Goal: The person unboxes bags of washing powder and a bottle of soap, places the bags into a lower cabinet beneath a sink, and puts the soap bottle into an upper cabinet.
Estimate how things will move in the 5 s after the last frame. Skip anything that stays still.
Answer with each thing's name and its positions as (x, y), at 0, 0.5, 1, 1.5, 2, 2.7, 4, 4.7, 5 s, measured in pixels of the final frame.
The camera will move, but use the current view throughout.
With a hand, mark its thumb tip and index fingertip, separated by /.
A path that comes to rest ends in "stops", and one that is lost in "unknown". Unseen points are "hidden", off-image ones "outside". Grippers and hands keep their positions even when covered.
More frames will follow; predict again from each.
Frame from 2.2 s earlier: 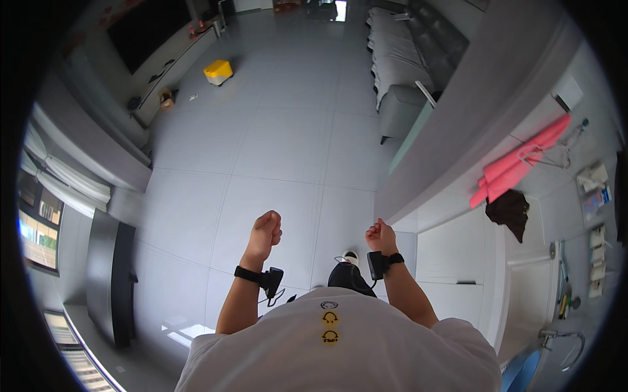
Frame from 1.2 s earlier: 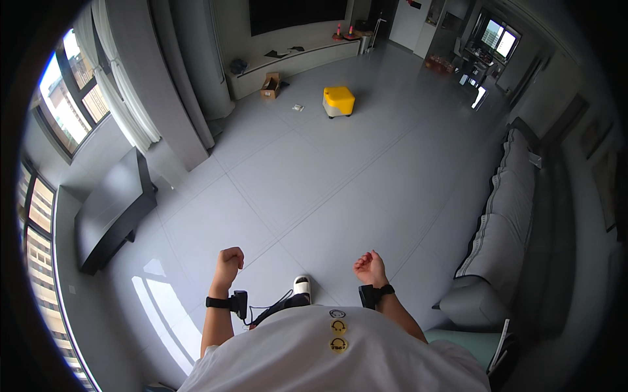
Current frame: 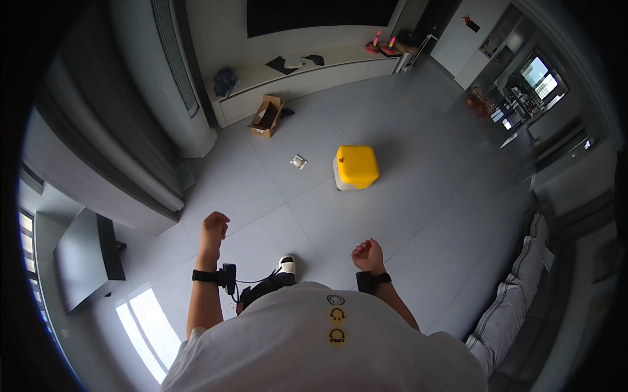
white spouted soap pouch: (298, 162) (298, 162) (298, 162) (298, 162) (298, 162) (309, 153) (240, 87) (267, 163) (257, 179)
blue cloth with black trim: (286, 113) (286, 113) (286, 113) (286, 113) (286, 113) (299, 115) (259, 64) (201, 141) (179, 171)
left hand: (222, 224)/(230, 221) (292, 85)/(294, 86) (265, 66)/(268, 67) (273, 66)/(275, 66) (292, 127)/(293, 128) (305, 150)/(302, 153) (235, 78)/(235, 79) (265, 150)/(262, 156) (255, 169)/(252, 172)
right hand: (370, 236)/(368, 241) (367, 137)/(367, 136) (337, 58)/(337, 58) (309, 58)/(309, 58) (297, 98)/(297, 99) (296, 113)/(296, 114) (262, 49)/(256, 54) (197, 120)/(188, 127) (167, 152)/(161, 159)

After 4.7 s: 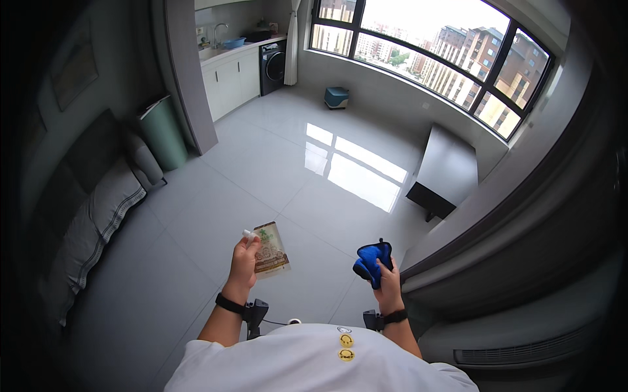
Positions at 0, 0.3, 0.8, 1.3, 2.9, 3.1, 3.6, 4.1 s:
white spouted soap pouch: (268, 250) (262, 218) (249, 181) (245, 97) (212, 42) (207, 31) (208, 19) (216, 13)
blue cloth with black trim: (373, 263) (370, 219) (351, 154) (330, 102) (223, 35) (222, 25) (219, 20) (223, 17)
left hand: (258, 238)/(261, 236) (247, 205)/(252, 207) (231, 173)/(236, 176) (239, 92)/(244, 94) (206, 38)/(210, 38) (203, 26)/(205, 28) (204, 13)/(202, 16) (189, 8)/(190, 10)
right hand: (376, 257)/(381, 248) (377, 215)/(374, 205) (352, 158)/(351, 151) (337, 103)/(337, 101) (224, 41)/(220, 39) (215, 26)/(213, 28) (213, 18)/(211, 20) (218, 14)/(216, 16)

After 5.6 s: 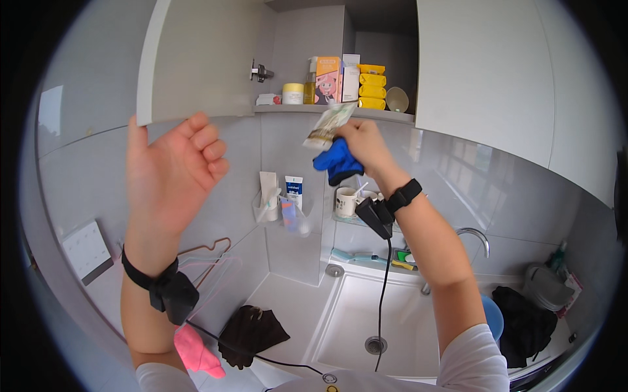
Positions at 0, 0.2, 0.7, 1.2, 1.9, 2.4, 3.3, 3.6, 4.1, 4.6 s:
white spouted soap pouch: (330, 125) (358, 96) (379, 105) (382, 97) (376, 146) (346, 135) (432, 111) (424, 113) (419, 113) hidden
blue cloth with black trim: (339, 161) (353, 129) (340, 121) (350, 121) (390, 192) (421, 145) (505, 197) (498, 195) (491, 194) (423, 158)
white cabinet door: (484, 71) (484, 71) (484, 71) (484, 71) (484, 71) (487, 79) (533, 96) (527, 93) (525, 93) (499, 79)
left hand: (152, 105)/(199, 123) (153, 104)/(198, 121) (158, 109)/(202, 124) (165, 114)/(206, 124) (363, 152)/(364, 153) (332, 142)/(335, 142) (421, 107)/(423, 109) (411, 106)/(413, 107) (405, 112)/(414, 116) (209, 115)/(248, 109)
right hand: (336, 130)/(333, 138) (364, 101)/(356, 106) (360, 102)/(352, 104) (372, 99)/(360, 102) (390, 155)/(384, 161) (441, 126)/(423, 132) (544, 164)/(521, 159) (534, 159)/(512, 155) (531, 155)/(510, 155) (448, 127)/(431, 133)

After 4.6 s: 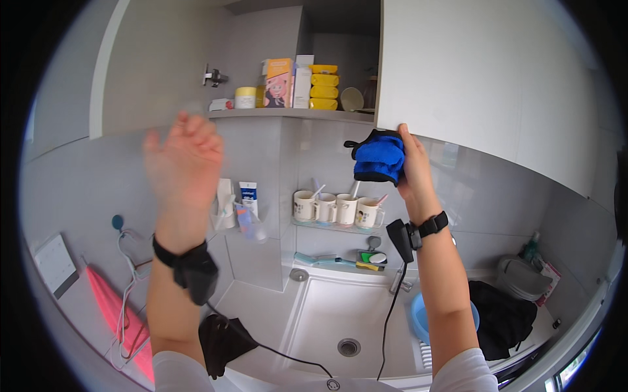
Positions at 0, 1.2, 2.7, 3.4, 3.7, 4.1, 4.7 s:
blue cloth with black trim: (378, 157) (424, 241) hidden hidden (56, 319) (64, 305) (90, 289)
white cabinet door: (459, 71) (450, 94) hidden hidden hidden hidden hidden
left hand: (153, 124)/(188, 115) (339, 205)/(346, 218) unknown
right hand: (404, 123)/(387, 130) (451, 233)/(441, 231) unknown

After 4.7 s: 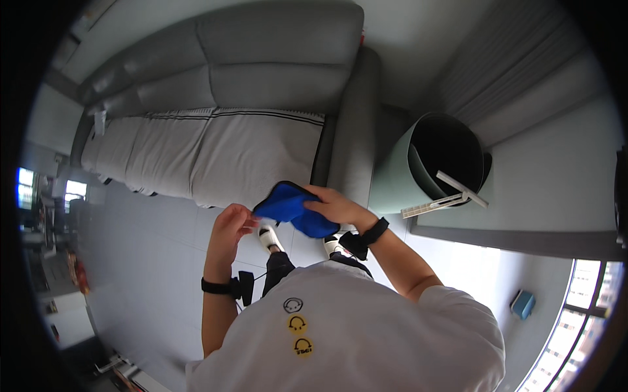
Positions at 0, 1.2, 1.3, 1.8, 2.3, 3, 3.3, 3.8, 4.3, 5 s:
blue cloth with black trim: (294, 208) (332, 130) (335, 139) (323, 132) (275, 256) (321, 113) (309, 124) (260, 284) (291, 139) (338, 167)
left hand: (244, 211)/(250, 213) (243, 156)/(243, 157) (245, 156)/(243, 157) (250, 152)/(243, 154) (244, 162)/(222, 153) (245, 173)/(221, 163) (244, 172)/(223, 166) (251, 172)/(244, 176) (257, 181)/(244, 181) (268, 187)/(247, 191)
right hand: (306, 203)/(300, 196) (337, 140)/(331, 130) (333, 153)/(328, 142) (312, 150)/(310, 135) (275, 255)/(278, 259) (315, 118)/(323, 116) (306, 137)/(309, 134) (269, 285)/(269, 284) (304, 137)/(302, 127) (322, 197)/(328, 198)

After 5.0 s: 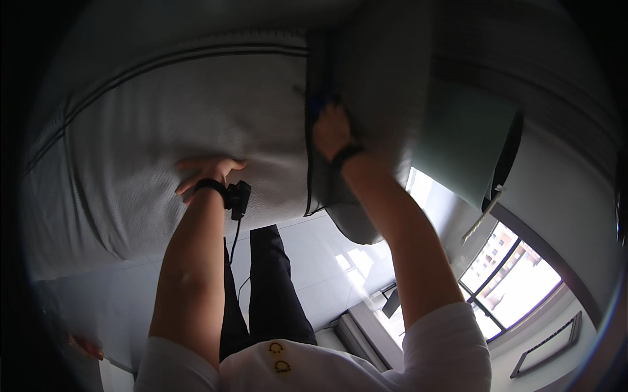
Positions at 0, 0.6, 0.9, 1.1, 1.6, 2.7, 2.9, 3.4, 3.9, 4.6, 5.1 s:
blue cloth with black trim: (323, 103) (302, 199) (335, 25) (345, 78) (327, 234) (308, 4) outside (311, 238) (301, 159) outside (291, 41)
left hand: (234, 158)/(202, 171) (230, 152)/(202, 163) (227, 155)/(204, 164) (221, 157)/(200, 164) (207, 144)/(194, 145) (196, 99)/(160, 124) (176, 97)/(146, 129) (178, 91)/(172, 91) (170, 93)/(165, 94) (180, 106)/(176, 116) unknown
right hand: (317, 150)/(320, 146) (313, 173)/(315, 163) (350, 30)/(349, 21) (332, 119)/(333, 119) (335, 246)/(334, 239) (326, 13)/outside outside (302, 251)/(307, 242) (280, 174)/(304, 153) (309, 6)/(325, 5) (285, 54)/(293, 54)

